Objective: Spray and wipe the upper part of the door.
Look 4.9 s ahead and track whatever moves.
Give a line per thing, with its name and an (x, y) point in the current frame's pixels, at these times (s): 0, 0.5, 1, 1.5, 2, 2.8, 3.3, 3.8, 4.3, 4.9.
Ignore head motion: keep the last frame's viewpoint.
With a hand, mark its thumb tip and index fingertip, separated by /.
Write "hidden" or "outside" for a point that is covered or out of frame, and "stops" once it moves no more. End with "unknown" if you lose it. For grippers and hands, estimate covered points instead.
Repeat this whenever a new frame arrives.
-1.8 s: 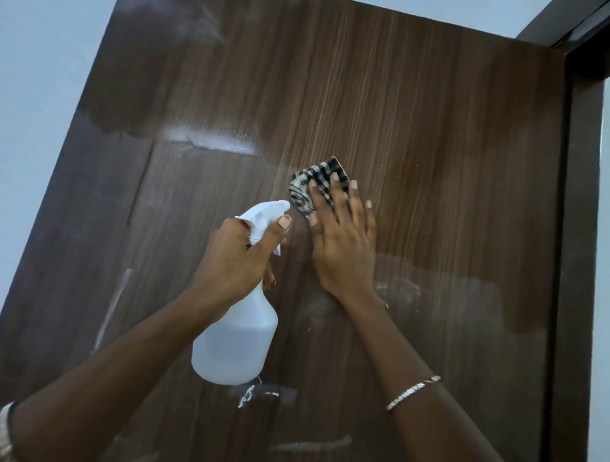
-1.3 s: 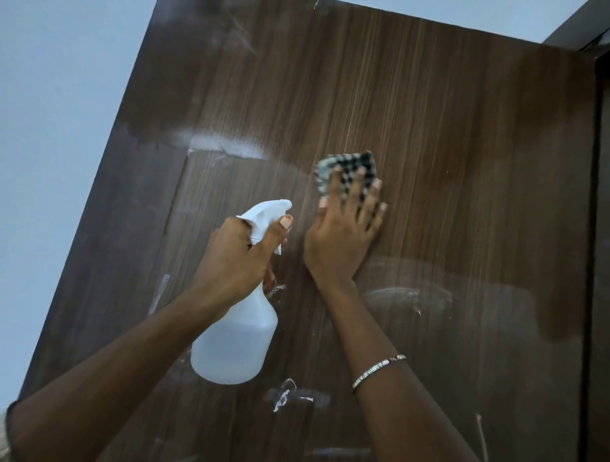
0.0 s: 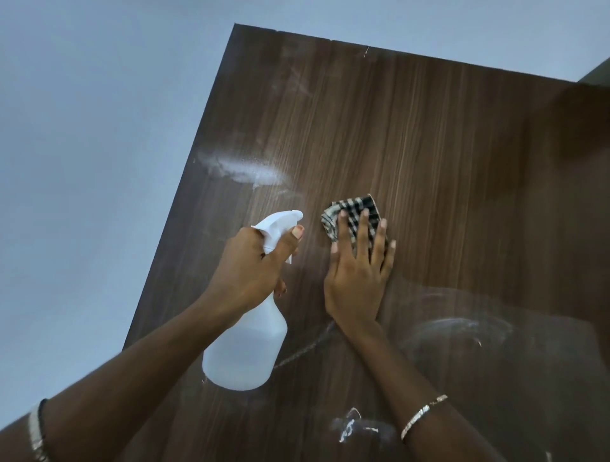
white translucent spray bottle: (253, 310) (218, 306) (183, 302) (147, 298) (104, 308) (77, 298) (89, 275) (74, 281) (62, 266) (68, 275)
black and white checkered cloth: (351, 222) (295, 211) (312, 155) (270, 192) (212, 219) (207, 142) (196, 161) (172, 204) (170, 217) (243, 222)
left hand: (293, 227)/(290, 221) (259, 223)/(260, 225) (228, 216)/(227, 212) (196, 211)/(195, 200) (156, 213)/(165, 218) (125, 209)/(138, 217) (129, 199)/(140, 208) (123, 204)/(135, 219) (109, 190)/(127, 188) (113, 190)/(131, 200)
right hand: (340, 248)/(349, 216) (291, 243)/(290, 208) (304, 177)/(308, 149) (264, 218)/(265, 187) (219, 240)/(203, 212) (207, 163)/(203, 134) (201, 179)/(195, 153) (185, 231)/(165, 198) (170, 242)/(164, 213) (245, 255)/(247, 220)

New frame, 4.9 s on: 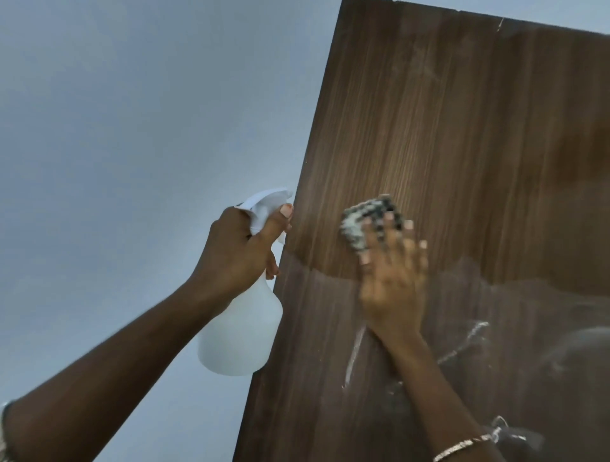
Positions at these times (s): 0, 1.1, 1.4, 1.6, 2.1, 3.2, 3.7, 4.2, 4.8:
white translucent spray bottle: (246, 292) (348, 328) (415, 344) (452, 355) (503, 376) (580, 402) (607, 409) outside outside
black and white checkered cloth: (371, 224) (435, 226) (554, 250) outside (604, 267) outside outside outside outside
left hand: (287, 201)/(291, 209) (381, 245)/(381, 239) (446, 262)/(436, 256) (483, 273)/(474, 275) (539, 297)/(506, 281) outside/(587, 320) outside/(609, 327) outside outside
right hand: (374, 259)/(377, 222) (418, 253)/(436, 222) (543, 276)/(556, 247) (608, 284)/outside (590, 294)/(602, 262) outside outside outside outside

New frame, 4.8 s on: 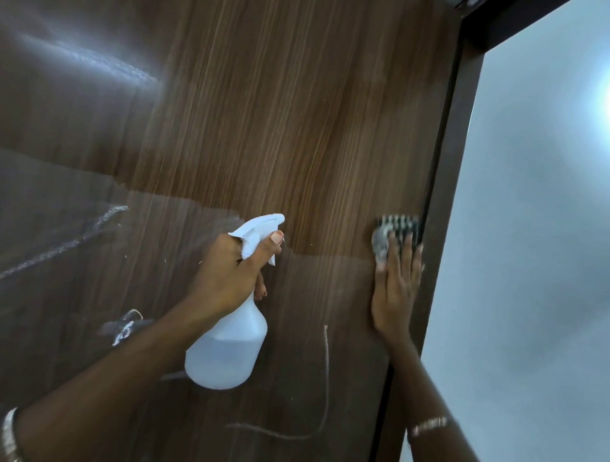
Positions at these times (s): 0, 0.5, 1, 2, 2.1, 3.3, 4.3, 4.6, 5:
white translucent spray bottle: (234, 310) (248, 317) (247, 365) (193, 368) (184, 367) (43, 360) outside outside outside
black and white checkered cloth: (396, 239) (406, 195) (393, 319) (307, 258) (307, 259) (282, 241) (231, 167) (165, 291) (193, 162)
left hand: (272, 234)/(274, 243) (286, 241)/(287, 252) (292, 295)/(292, 294) (241, 283)/(243, 298) (231, 281)/(234, 300) (99, 259)/(129, 262) (36, 248)/(92, 245) (7, 253)/(59, 261) (9, 270)/(62, 269)
right hand: (387, 262)/(400, 235) (395, 217)/(407, 194) (377, 337)/(397, 313) (291, 285)/(308, 258) (297, 288)/(310, 258) (259, 266)/(287, 243) (220, 195)/(237, 162) (151, 326)/(168, 288) (187, 196)/(198, 159)

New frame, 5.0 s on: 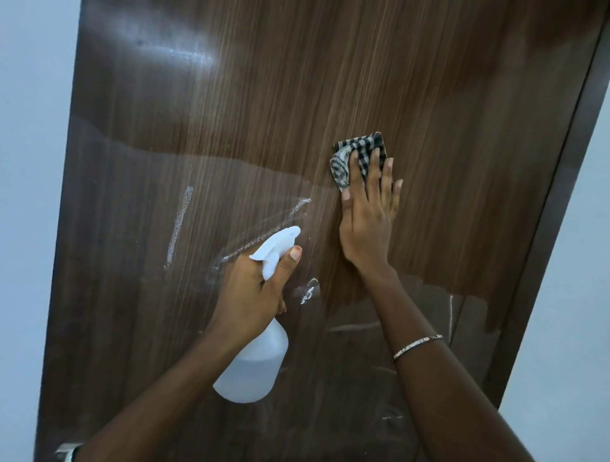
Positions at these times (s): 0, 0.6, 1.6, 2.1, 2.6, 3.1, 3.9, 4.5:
white translucent spray bottle: (259, 322) (266, 339) (242, 354) (224, 349) (195, 347) (180, 339) (158, 335) (126, 328)
black and white checkered cloth: (358, 160) (340, 205) (275, 236) (275, 193) (306, 161) (298, 137) (219, 218) (193, 243)
left hand: (292, 252)/(292, 250) (304, 271)/(289, 260) (277, 275)/(247, 254) (255, 271)/(231, 254) (224, 269)/(195, 252) (209, 262)/(176, 245) (193, 262)/(165, 246) (162, 255)/(138, 235)
right hand: (352, 189)/(362, 157) (344, 235)/(340, 203) (276, 267)/(264, 234) (277, 228)/(272, 191) (299, 196)/(301, 157) (298, 168)/(297, 128) (229, 248)/(204, 212) (211, 264)/(171, 236)

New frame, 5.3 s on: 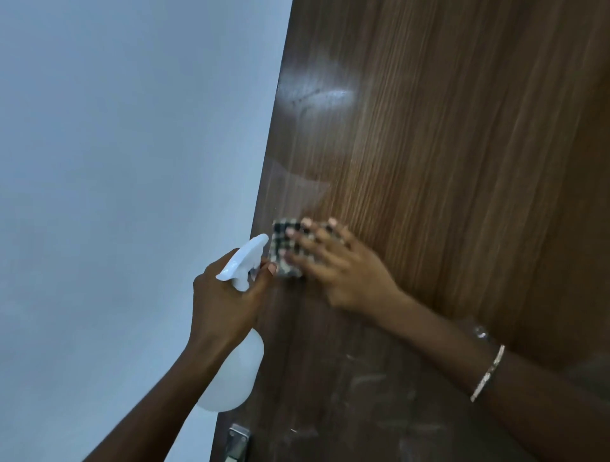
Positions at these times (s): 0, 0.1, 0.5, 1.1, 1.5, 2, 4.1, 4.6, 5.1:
white translucent spray bottle: (236, 330) (231, 328) (208, 329) (181, 327) (178, 328) (179, 342) (287, 430) (350, 455) outside
black and white checkered cloth: (300, 247) (314, 178) (268, 268) (251, 248) (271, 144) (405, 264) (531, 342) outside (600, 344)
left hand: (270, 264)/(257, 247) (259, 264)/(243, 250) (241, 262)/(231, 252) (217, 262)/(213, 259) (210, 266)/(202, 256) (214, 281)/(201, 273) (332, 364)/(318, 375) (382, 387)/(360, 364) (448, 400)/(412, 376)
right hand: (328, 271)/(292, 240) (333, 208)/(308, 173) (292, 290)/(258, 264) (278, 272)/(242, 246) (288, 180)/(268, 136) (386, 293)/(405, 261) (491, 358)/(538, 349) (607, 386)/outside (575, 380)/(604, 346)

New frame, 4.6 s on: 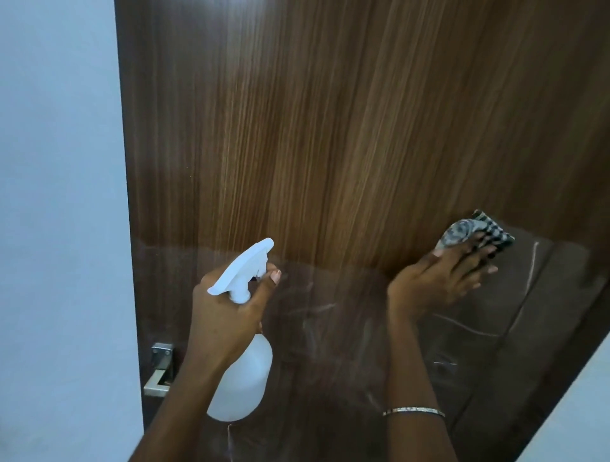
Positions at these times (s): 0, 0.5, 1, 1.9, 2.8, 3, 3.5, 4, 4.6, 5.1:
white translucent spray bottle: (241, 335) (292, 337) (346, 329) (395, 341) (414, 354) (411, 349) (402, 351) (431, 343) (467, 347) (487, 356)
black and white checkered cloth: (476, 236) (443, 222) (451, 188) (516, 198) (524, 254) (526, 260) (504, 291) (588, 221) (594, 227) (538, 301)
left hand: (266, 278)/(252, 265) (320, 278)/(298, 267) (372, 274)/(349, 260) (425, 287)/(389, 268) (449, 302)/(418, 288) (451, 300)/(420, 285) (440, 305)/(416, 288) (464, 297)/(440, 284) (497, 302)/(465, 285) (519, 310)/(483, 293)
right hand: (444, 252)/(477, 241) (424, 251)/(445, 223) (437, 220)/(456, 186) (489, 229)/(512, 198) (537, 246)/(548, 248) (528, 250)/(581, 263) (478, 316)/(494, 291) (551, 241)/(579, 219) (577, 244)/(601, 219) (521, 318)/(537, 293)

